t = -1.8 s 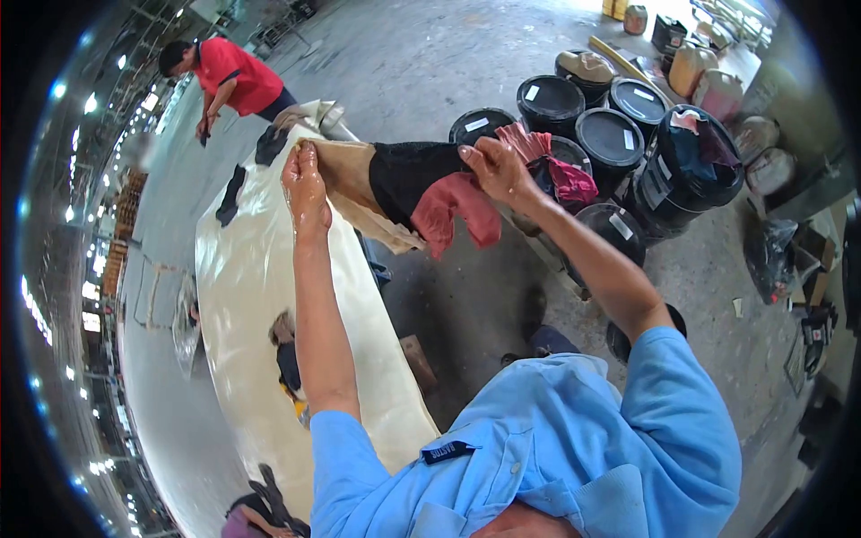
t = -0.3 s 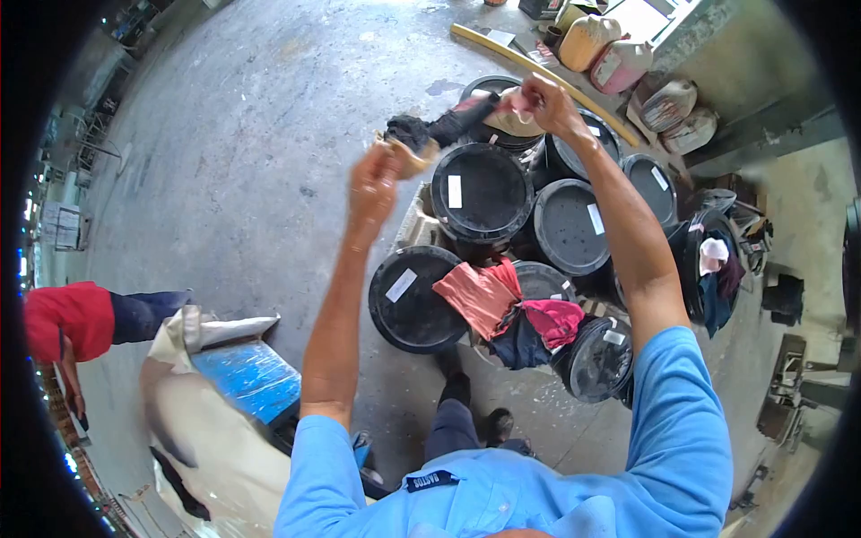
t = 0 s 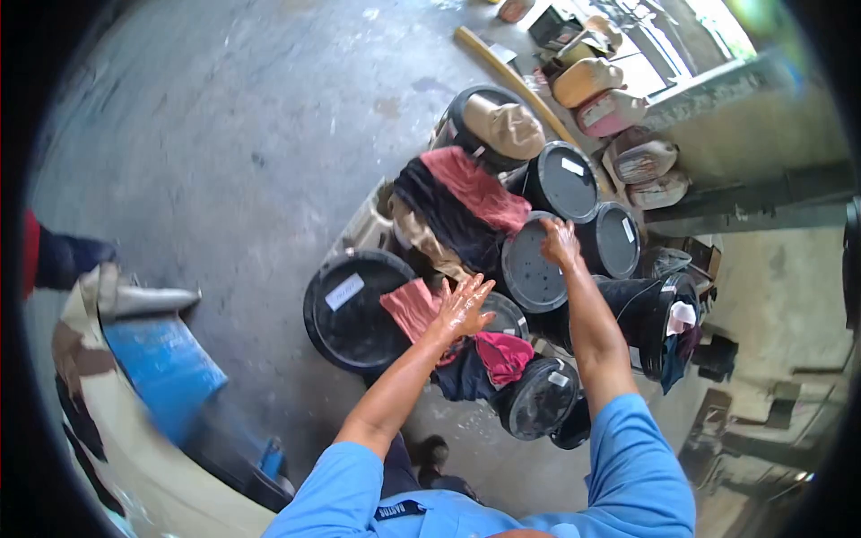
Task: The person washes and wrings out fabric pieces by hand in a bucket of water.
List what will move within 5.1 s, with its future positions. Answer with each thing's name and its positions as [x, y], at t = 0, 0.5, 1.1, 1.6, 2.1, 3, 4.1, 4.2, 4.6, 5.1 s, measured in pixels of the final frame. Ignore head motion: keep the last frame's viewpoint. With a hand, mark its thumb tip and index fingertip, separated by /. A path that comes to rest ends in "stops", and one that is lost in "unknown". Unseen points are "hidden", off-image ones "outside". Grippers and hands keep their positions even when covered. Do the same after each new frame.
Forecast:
brown and black fabric bundle: outside outside outside outside outside outside [707, 534] [704, 536] [714, 523] [714, 517]
left hand: [491, 317]/[489, 282] [343, 460]/[333, 455] outside outside outside outside [725, 537]/[727, 532] outside [678, 537]/[677, 531] [715, 514]/[727, 503]
right hand: [546, 242]/[542, 221] [511, 315]/[505, 298] outside outside unknown

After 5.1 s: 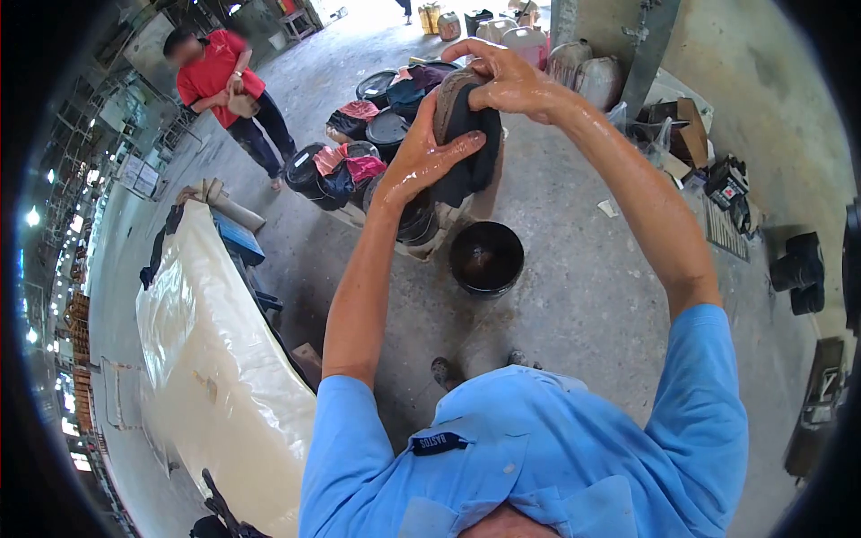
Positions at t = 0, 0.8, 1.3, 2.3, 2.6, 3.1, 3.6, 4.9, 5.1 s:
brown and black fabric bundle: [467, 134] [465, 195] [480, 190] [487, 232] [488, 243] [465, 230] [449, 195] [488, 225] [475, 226]
left hand: [486, 138]/[461, 87] [468, 177]/[476, 165] [492, 177]/[493, 169] [488, 212]/[484, 201] [488, 221]/[484, 214] [460, 194]/[461, 196] [448, 160]/[455, 161] [492, 199]/[486, 186] [478, 205]/[473, 175]
right hand: [476, 107]/[442, 69] [484, 165]/[453, 155] [481, 162]/[468, 156] [488, 218]/[492, 216] [490, 226]/[491, 226] [488, 226]/[474, 199] [477, 177]/[454, 172] [478, 218]/[468, 210] [472, 209]/[462, 193]

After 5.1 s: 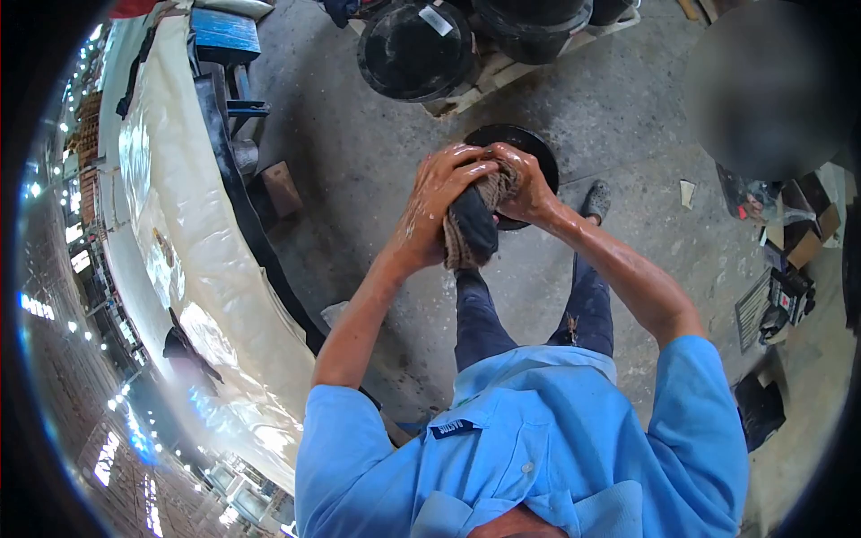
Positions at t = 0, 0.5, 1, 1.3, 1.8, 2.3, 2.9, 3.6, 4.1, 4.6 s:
brown and black fabric bundle: [476, 213] [441, 201] [445, 232] [470, 208] [490, 189] [509, 193] [512, 165] [469, 149] [464, 141] [497, 99]
left hand: [481, 225]/[500, 174] [384, 193]/[488, 195] [435, 281]/[494, 251] [474, 246]/[453, 199] [481, 138]/[486, 127] [516, 160]/[520, 141] [500, 163]/[483, 142] [434, 194]/[467, 152] [478, 178]/[503, 189] [391, 196]/[445, 156]
right hand: [480, 196]/[477, 160] [431, 139]/[432, 103] [434, 148]/[419, 143] [488, 174]/[455, 165] [483, 220]/[488, 210] [496, 210]/[496, 211] [515, 172]/[519, 182] [474, 107]/[470, 73] [446, 96]/[455, 60] [466, 45]/[475, 6]

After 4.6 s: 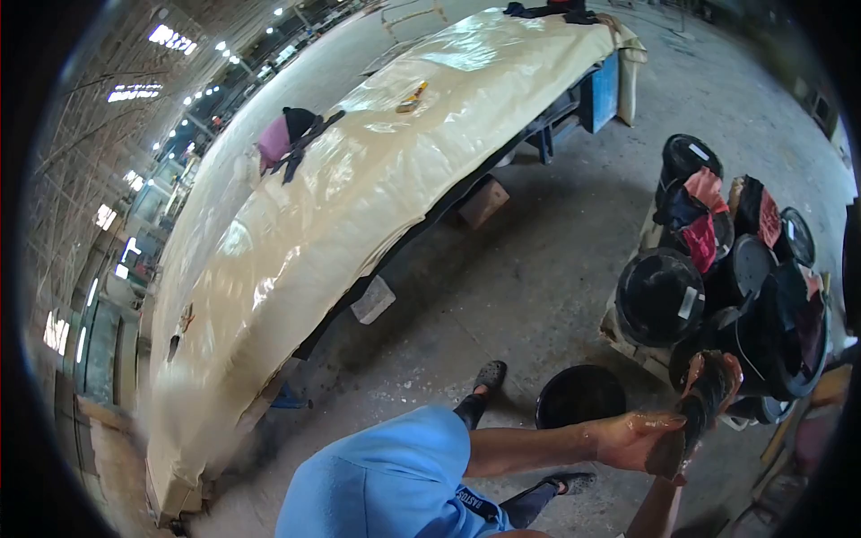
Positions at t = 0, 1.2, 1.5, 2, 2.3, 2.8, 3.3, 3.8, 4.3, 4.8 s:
brown and black fabric bundle: [690, 414] [626, 430] [608, 435] [605, 443] [613, 445] [615, 427] [608, 418] [597, 414] [583, 414] [586, 424]
left hand: [670, 416]/[689, 428] [610, 423]/[629, 409] [620, 407]/[633, 410] [628, 432]/[636, 441] [626, 438]/[634, 443] [617, 435]/[621, 425] [604, 437]/[605, 431] [591, 427]/[588, 426] [555, 421]/[554, 416] [577, 435]/[580, 424]
right hand: [698, 361]/[725, 356] [648, 446]/[655, 432] [596, 458]/[606, 450] [591, 442]/[592, 443] [610, 438]/[607, 443] [627, 405]/[618, 418] [625, 386]/[616, 397] [617, 381]/[610, 389] [603, 397]/[600, 401] [591, 402]/[590, 404]

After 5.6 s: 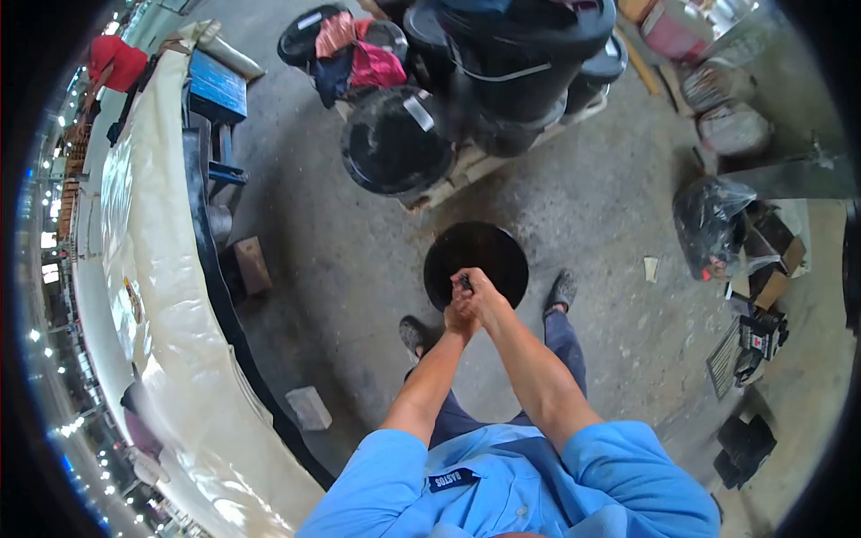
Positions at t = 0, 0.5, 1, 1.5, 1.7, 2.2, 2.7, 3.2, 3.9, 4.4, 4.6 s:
brown and black fabric bundle: [465, 284] [425, 310] [311, 341] [238, 326] [195, 311] [147, 268] [149, 172] [176, 74] outside outside outside
left hand: [475, 295]/[468, 281] [404, 331]/[397, 304] [299, 387]/[286, 345] [212, 326]/[220, 301] [171, 328]/[174, 304] [134, 267]/[149, 258] [150, 178]/[152, 164] [174, 73]/[175, 67] [208, 21]/[210, 17] outside outside
right hand: [455, 275]/[464, 281] [447, 332]/[456, 299] [367, 347]/[351, 300] [254, 326]/[259, 316] [207, 297]/[218, 286] [145, 244]/[154, 241] [122, 127]/[132, 123] [152, 55]/[158, 52] outside outside outside

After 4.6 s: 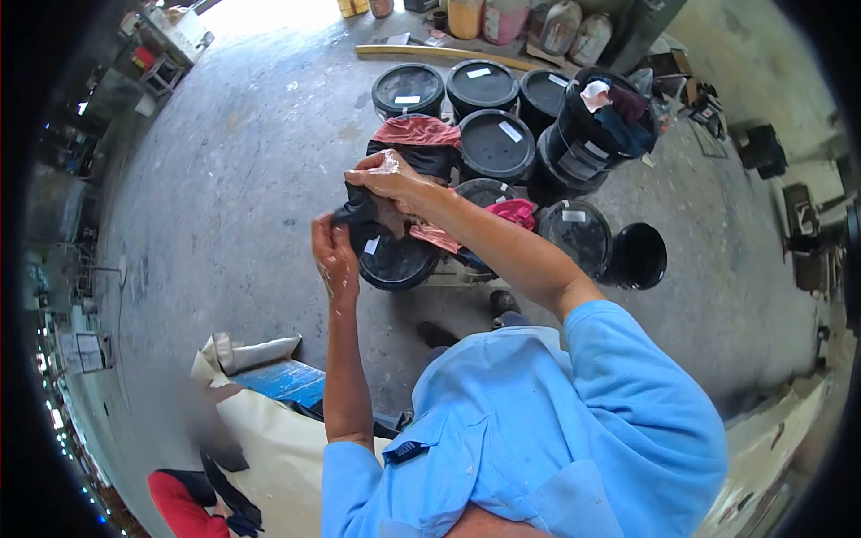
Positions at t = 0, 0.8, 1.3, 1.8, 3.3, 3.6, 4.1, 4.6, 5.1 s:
brown and black fabric bundle: [370, 211] [307, 230] [304, 195] [387, 248] hidden hidden hidden hidden hidden
tan cloth: [202, 401] [202, 401] [202, 401] [202, 401] [202, 401] [193, 437] [204, 433] [203, 443] [190, 444]
left hand: [342, 221]/[341, 213] [225, 234]/[222, 228] [249, 227]/[253, 217] [388, 301]/[391, 302] [229, 443]/[219, 442] [219, 452]/[212, 453] [224, 438]/[222, 441] [210, 444]/[209, 449] [195, 455]/[203, 458]
right hand: [345, 177]/[354, 183] [352, 189]/[348, 184] [339, 153]/[335, 148] [435, 240]/[433, 237] [196, 412]/[186, 405] [191, 440]/[188, 437] [218, 459]/[220, 458] [207, 463]/[211, 457] [196, 467]/[192, 465]

